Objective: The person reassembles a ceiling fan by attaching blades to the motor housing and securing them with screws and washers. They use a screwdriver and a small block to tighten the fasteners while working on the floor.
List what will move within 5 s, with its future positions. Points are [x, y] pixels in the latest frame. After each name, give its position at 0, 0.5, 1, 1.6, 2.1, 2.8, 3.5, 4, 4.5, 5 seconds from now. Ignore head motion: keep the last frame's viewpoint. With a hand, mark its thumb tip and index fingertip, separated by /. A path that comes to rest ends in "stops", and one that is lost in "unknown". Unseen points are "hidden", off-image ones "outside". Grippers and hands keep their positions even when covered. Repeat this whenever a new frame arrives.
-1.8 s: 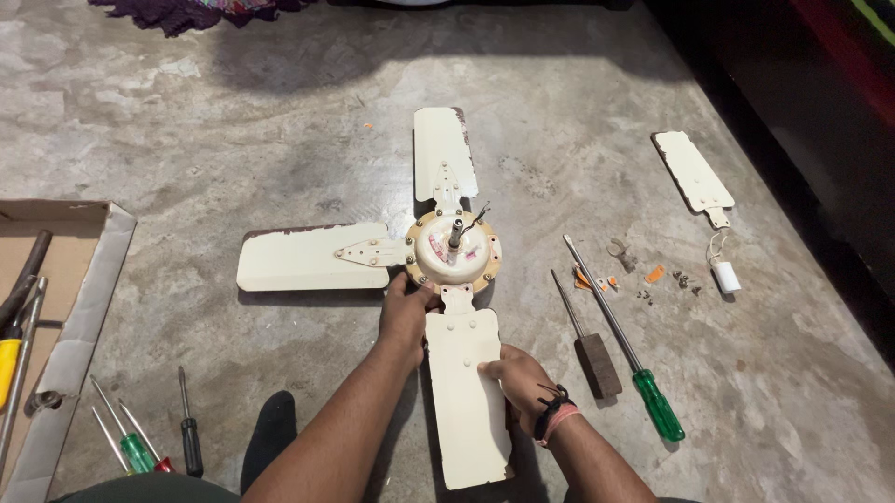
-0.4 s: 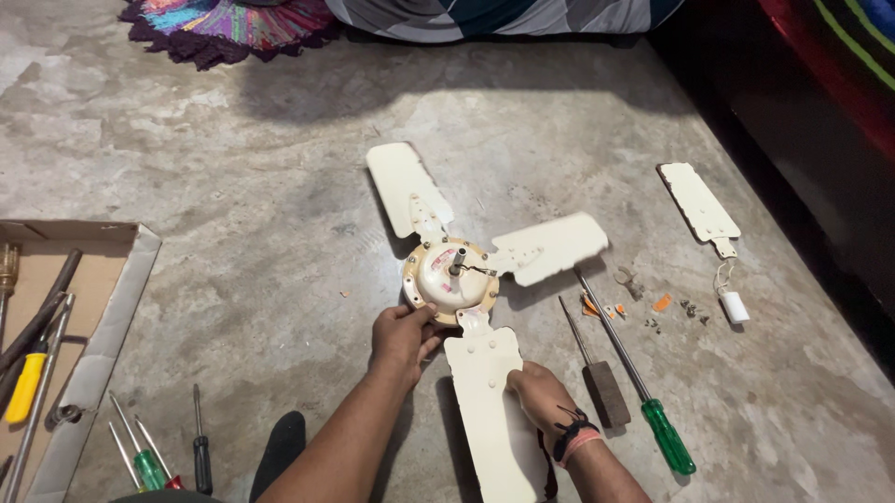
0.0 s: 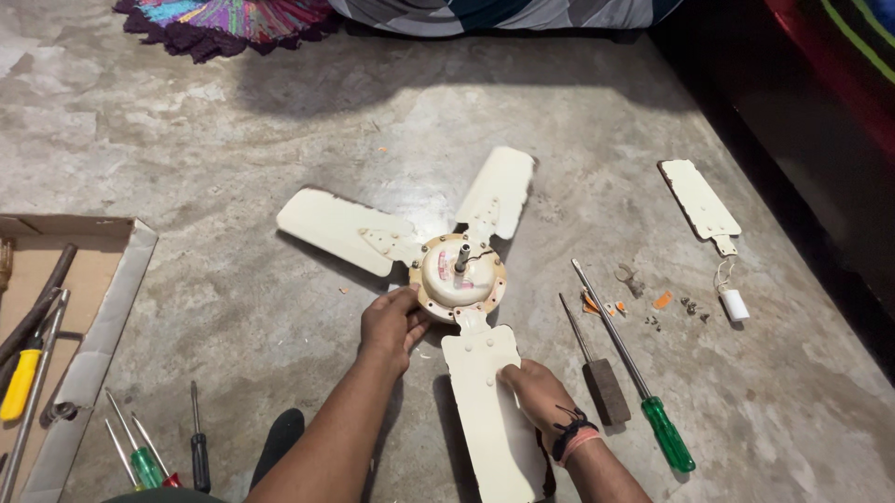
cream fan blade: [494, 411] [474, 414] [463, 412] stops
left hand: [414, 289]/[416, 288] [425, 299]/[421, 293] [431, 302]/[424, 296] [444, 302]/[435, 307] [462, 317]/[430, 303] stops
right hand: [506, 374]/[498, 383] [486, 375]/[482, 389] [478, 373]/[469, 385] [480, 371]/[472, 383] [482, 374]/[475, 383] [482, 377]/[477, 390] [483, 375]/[479, 388] [487, 373]/[479, 383] [486, 375]/[481, 387] [497, 370]/[507, 373]

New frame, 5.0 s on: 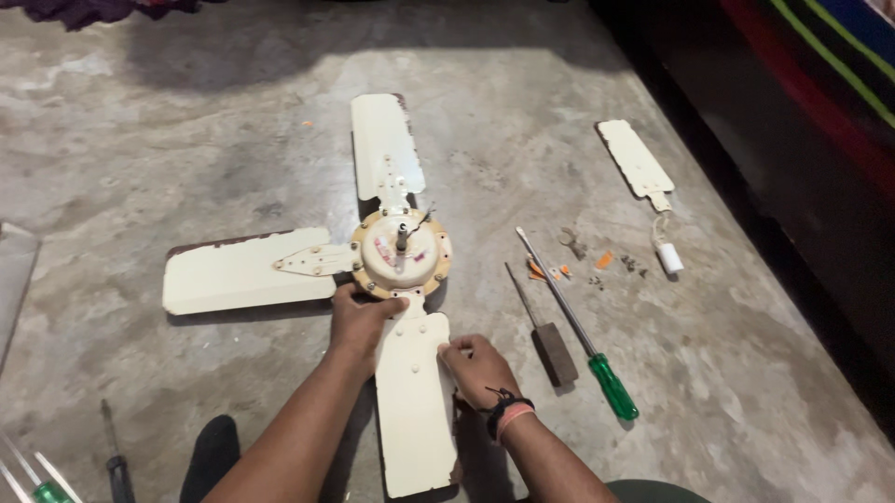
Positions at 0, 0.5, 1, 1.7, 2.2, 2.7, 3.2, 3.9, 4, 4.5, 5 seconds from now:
cream fan blade: [415, 395] [413, 394] [410, 390] [408, 388] [407, 382] [409, 385] [408, 384] [406, 382] [407, 383] [410, 377] [415, 384]
small metal screw: hidden hidden hidden hidden [649, 278] [648, 276] [645, 278] [639, 274] [638, 274] [634, 271] [603, 265]
left hand: [405, 303]/[365, 286] [405, 303]/[380, 289] [406, 300]/[393, 289] [403, 302]/[388, 291] [400, 302]/[380, 291] [403, 303]/[385, 293] [400, 302]/[383, 293] [399, 305]/[386, 296] stops
right hand: [443, 347]/[455, 349] [558, 293]/[555, 295] [601, 292]/[593, 303] [629, 294]/[648, 297] [640, 275]/[651, 271] [637, 273]/[642, 269] [628, 273]/[633, 274] [623, 282]/[615, 287] [623, 281]/[620, 275] [639, 278]/[638, 268] [619, 254]/[619, 244]

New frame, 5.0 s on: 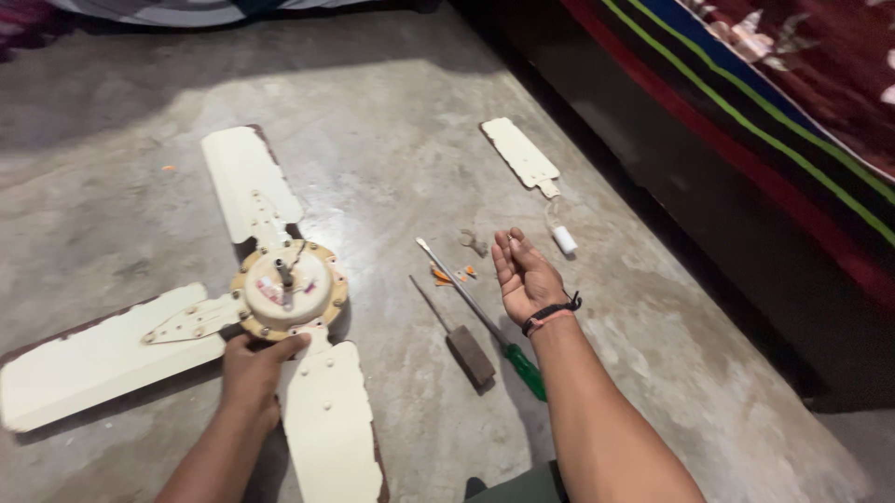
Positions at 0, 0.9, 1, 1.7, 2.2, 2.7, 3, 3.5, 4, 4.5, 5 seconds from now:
cream fan blade: [330, 419] [336, 420] [336, 419] [338, 426] stops
small metal screw: [503, 255] [410, 258] [388, 258] [345, 278] [337, 308] [321, 317] hidden hidden hidden hidden hidden
left hand: [306, 337]/[289, 328] [309, 335]/[274, 329] stops
right hand: [515, 242]/[514, 233] [425, 253]/[411, 259] [401, 261]/[392, 260] [361, 277]/[351, 270] [340, 311]/[341, 296] [329, 322]/[331, 302] [327, 327]/[325, 296] [323, 326]/[325, 301] [326, 326]/[324, 314] [322, 327]/[330, 317] [322, 327]/[338, 319]

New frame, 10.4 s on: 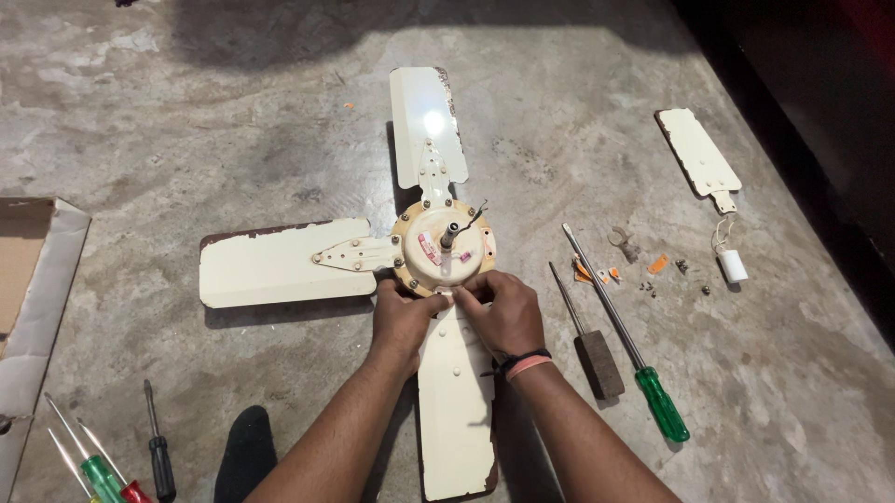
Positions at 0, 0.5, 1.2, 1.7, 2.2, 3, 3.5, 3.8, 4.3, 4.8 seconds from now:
screwdriver with brown wooden block handle: [594, 355] [594, 355] [594, 355] [582, 355] [566, 325] [552, 263] [538, 279] [533, 279] [494, 265] [487, 260]
right hand: [459, 293]/[472, 292] [457, 294]/[469, 292] [457, 293]/[470, 289] [560, 349]/[583, 319] [564, 294]/[559, 271] [541, 273]/[565, 235] [524, 286]/[553, 239] [520, 288]/[547, 241] [483, 279]/[507, 206] [494, 258]/[509, 216]

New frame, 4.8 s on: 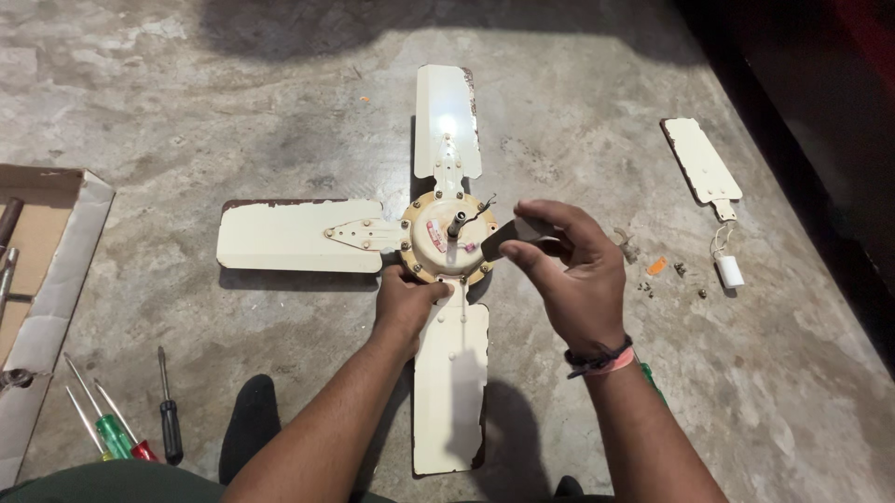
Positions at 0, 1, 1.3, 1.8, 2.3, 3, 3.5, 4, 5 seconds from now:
right hand: [509, 245]/[525, 205] [502, 263]/[502, 192] [492, 246]/[520, 203] [501, 261]/[495, 211] [484, 248]/[506, 221] [478, 266]/[490, 192] [473, 251]/[489, 215] [486, 250]/[493, 207] [474, 248]/[499, 240]

